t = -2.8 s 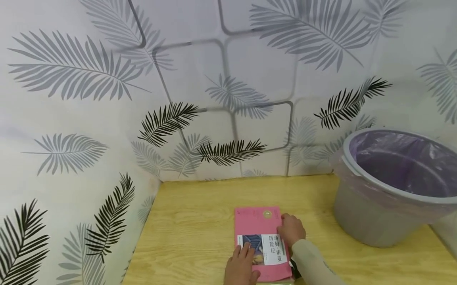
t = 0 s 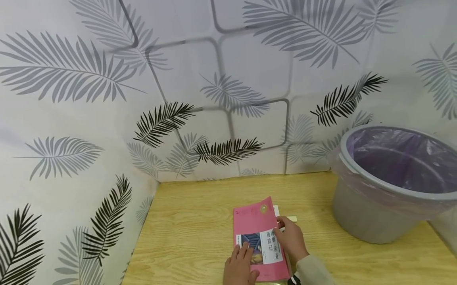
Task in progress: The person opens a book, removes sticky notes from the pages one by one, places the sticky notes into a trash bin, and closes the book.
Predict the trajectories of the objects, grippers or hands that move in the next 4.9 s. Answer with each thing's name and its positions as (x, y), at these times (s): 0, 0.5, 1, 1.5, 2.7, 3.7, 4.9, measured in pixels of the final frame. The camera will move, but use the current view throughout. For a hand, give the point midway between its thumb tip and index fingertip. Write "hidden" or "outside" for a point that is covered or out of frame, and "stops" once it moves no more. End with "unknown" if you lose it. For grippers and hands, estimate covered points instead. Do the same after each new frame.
pink paperback book: (260, 241) (259, 242) (257, 242) (256, 241) (251, 243) (242, 243) (238, 243)
left hand: (254, 250) (254, 249) (255, 231) (239, 226) (249, 235) (235, 239) (237, 246)
right hand: (273, 217) (268, 229) (255, 236) (244, 245) (247, 251) (246, 264) (251, 246)

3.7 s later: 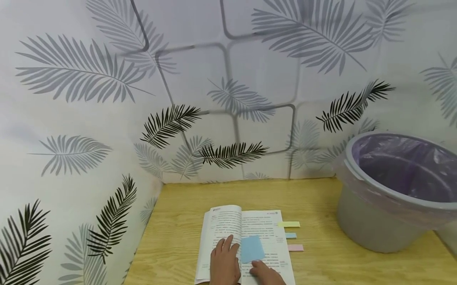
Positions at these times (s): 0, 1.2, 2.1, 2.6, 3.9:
right hand: (247, 268) (253, 250) (257, 238) stops

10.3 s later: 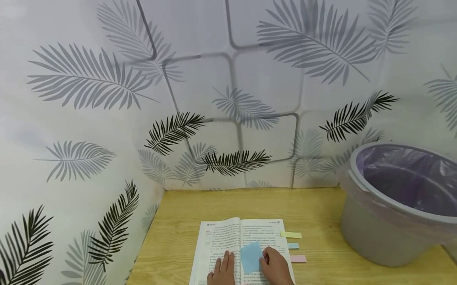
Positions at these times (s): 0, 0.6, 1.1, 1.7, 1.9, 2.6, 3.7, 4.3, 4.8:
blue square sticky note: (252, 257) (253, 256) (257, 248) (259, 238) (258, 236) (261, 231) (270, 222) (281, 213) (291, 209)
right hand: (261, 249) (262, 247) (264, 241) (266, 233) (267, 231) (270, 227) (278, 219) (288, 212) (298, 209)

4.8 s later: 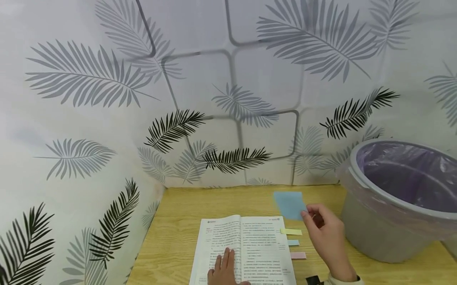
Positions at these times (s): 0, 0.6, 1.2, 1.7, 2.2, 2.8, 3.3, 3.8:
blue square sticky note: (291, 206) (314, 193) (339, 185) (395, 178) (403, 179) (401, 187) (397, 189) (396, 189)
right hand: (298, 206) (320, 196) (345, 189) (397, 184) (411, 186) (412, 191) (407, 193) (406, 194)

